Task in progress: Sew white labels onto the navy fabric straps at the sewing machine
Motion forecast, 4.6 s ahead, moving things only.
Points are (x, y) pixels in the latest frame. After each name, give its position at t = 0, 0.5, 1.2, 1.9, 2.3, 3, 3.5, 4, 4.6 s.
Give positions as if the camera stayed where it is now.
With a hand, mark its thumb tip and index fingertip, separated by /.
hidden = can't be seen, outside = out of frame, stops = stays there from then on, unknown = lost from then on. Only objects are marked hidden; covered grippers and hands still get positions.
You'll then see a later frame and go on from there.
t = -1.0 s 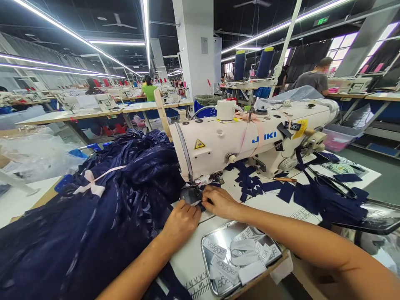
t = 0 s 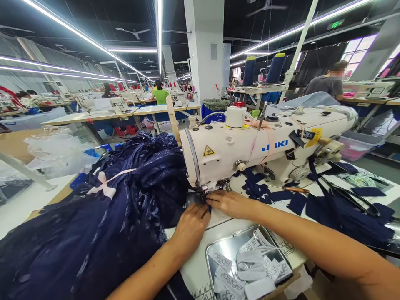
left hand: (200, 218)/(208, 219) (201, 214)/(209, 214) (203, 208)/(209, 211) (193, 215)/(206, 204) (192, 213)/(207, 207) (196, 209)/(206, 205) (190, 213)/(206, 206) (185, 212)/(204, 203) (195, 203)/(194, 202)
right hand: (216, 205)/(207, 204) (218, 201)/(206, 199) (215, 197)/(204, 196) (213, 210)/(205, 204) (215, 207)/(207, 206) (215, 206)/(207, 206) (215, 207)/(207, 204) (212, 209)/(205, 202) (210, 202)/(208, 191)

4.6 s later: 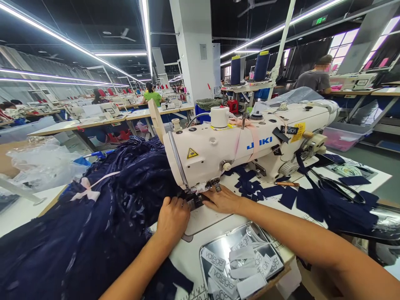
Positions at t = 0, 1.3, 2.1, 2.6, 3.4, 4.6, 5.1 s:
navy fabric strap: (194, 201) (195, 201) (197, 200) (173, 195) (182, 197) (195, 201) (194, 201)
left hand: (188, 207)/(187, 205) (187, 201)/(192, 194) (187, 195)/(189, 195) (163, 211)/(168, 209) (173, 217)/(181, 209) (185, 202)/(192, 198) (187, 199)/(190, 200)
right hand: (203, 203)/(201, 193) (211, 209)/(210, 212) (212, 203)/(209, 205) (217, 198)/(216, 200) (213, 197)/(202, 195) (208, 209)/(207, 211) (198, 219)/(204, 206)

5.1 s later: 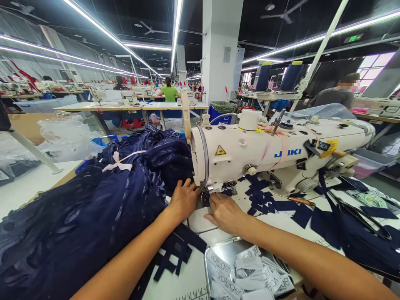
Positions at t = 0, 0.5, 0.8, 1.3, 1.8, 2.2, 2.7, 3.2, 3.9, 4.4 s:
navy fabric strap: (202, 198) (204, 197) (169, 202) (154, 223) hidden hidden hidden hidden hidden hidden
navy fabric strap: hidden hidden hidden hidden (152, 215) (187, 238) (182, 213) (222, 219) (188, 210) (200, 217)
white printed label: hidden hidden hidden hidden hidden hidden hidden hidden (214, 257) (231, 236)
tied bundle of navy garments: (116, 196) (116, 196) (116, 196) (116, 196) (103, 205) (74, 249) (110, 210) stops
left hand: (196, 195)/(199, 196) (195, 195)/(198, 195) (165, 187)/(166, 190) (141, 210)/(150, 206) (131, 220)/(145, 218) (184, 254)/(177, 253) (190, 233)/(191, 243) (210, 217)/(216, 222) (196, 216)/(194, 221) (210, 217)/(203, 219)
right hand: (204, 217)/(211, 205) (223, 200)/(217, 197) (226, 200)/(217, 195) (226, 207)/(219, 204) (166, 211)/(163, 206) (160, 192)/(163, 204) (202, 213)/(195, 210) (249, 222)/(248, 226) (215, 260)/(213, 256) (235, 226)/(241, 226)

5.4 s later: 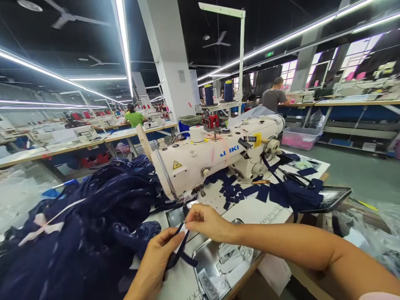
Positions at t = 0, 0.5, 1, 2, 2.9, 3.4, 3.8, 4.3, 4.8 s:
navy fabric strap: (178, 243) (188, 207) (190, 217) (191, 222) (192, 224) (190, 219) (189, 214) (189, 212) (190, 210)
white printed label: (182, 235) (182, 207) (182, 214) (186, 222) (187, 223) hidden hidden hidden hidden
small navy fabric piece: hidden (206, 183) (212, 190) (189, 211) (190, 211) hidden hidden hidden hidden
left hand: (187, 233)/(185, 237) (187, 214)/(191, 216) (184, 223)/(189, 228) (184, 230)/(188, 229) (187, 228)/(191, 229) (187, 237)/(191, 238) (188, 226)/(195, 227) (189, 224)/(195, 224) (191, 218)/(194, 221)
right hand: (186, 227)/(191, 222) (204, 185)/(206, 182) (219, 190)/(214, 190) (196, 217)/(197, 220) (196, 224)/(192, 226) (200, 221)/(194, 222) (200, 212)/(190, 213) (201, 211)/(190, 210) (199, 207)/(189, 208)

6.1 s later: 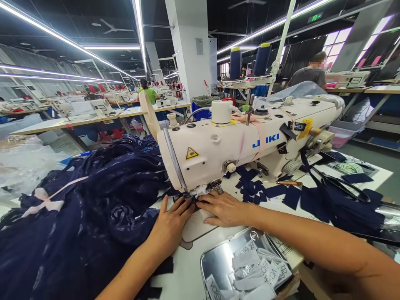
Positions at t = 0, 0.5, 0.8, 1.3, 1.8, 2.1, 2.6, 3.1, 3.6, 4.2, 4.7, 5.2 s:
navy fabric strap: (193, 201) (192, 202) (194, 203) (195, 203) (195, 204) (195, 204) (196, 204) (195, 203) (165, 207) (144, 240) hidden hidden
tied bundle of navy garments: (72, 221) (72, 221) (72, 221) (72, 221) (72, 221) (72, 221) (72, 221) (72, 221) (72, 221) (72, 221) (48, 252) (60, 240)
left hand: (178, 219)/(196, 207) (184, 212)/(183, 212) (182, 207)/(184, 202) (183, 205)/(186, 199) (181, 203)/(189, 196) (182, 204)/(189, 198) (182, 201)/(189, 200) (182, 198)/(186, 201) (159, 212)/(161, 214) (116, 243)/(137, 224) outside (114, 258)/(131, 243)
right hand: (204, 223)/(197, 205) (203, 205)/(202, 196) (213, 214)/(210, 206) (215, 203)/(210, 205) (217, 217)/(213, 209) (218, 207)/(216, 211) (214, 209)/(213, 214) (211, 208)/(208, 213) (219, 198)/(219, 202) (218, 230)/(216, 205) (176, 256)/(167, 249) (136, 200)/(138, 202)

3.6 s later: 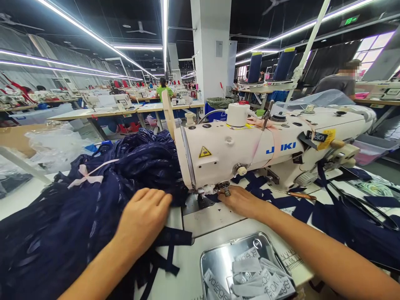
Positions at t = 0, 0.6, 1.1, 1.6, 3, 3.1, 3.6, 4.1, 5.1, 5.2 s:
navy fabric strap: (173, 200) (151, 227) hidden hidden hidden hidden hidden hidden hidden hidden
navy fabric strap: hidden hidden hidden hidden (211, 214) (213, 212) (201, 219) (199, 216) (199, 219) (197, 223)
white printed label: hidden hidden hidden hidden hidden hidden (237, 260) (201, 235) (203, 224) (204, 222)
tied bundle of navy garments: (94, 204) (94, 204) (74, 222) (83, 214) stops
left hand: (167, 203)/(168, 205) (127, 225)/(146, 212) (68, 285)/(75, 299) (124, 238)/(139, 228) (203, 215)/(211, 216) (206, 211)/(213, 215) (212, 218)/(202, 227) (211, 228)/(205, 225) stops
right hand: (224, 199)/(224, 203) (220, 230)/(221, 206) (179, 247)/(170, 240) (147, 189)/(148, 192) (244, 224)/(247, 230) (249, 224)/(249, 231) (240, 251)/(243, 259) (209, 221)/(210, 223) (206, 216)/(207, 219) (206, 217)/(207, 219)

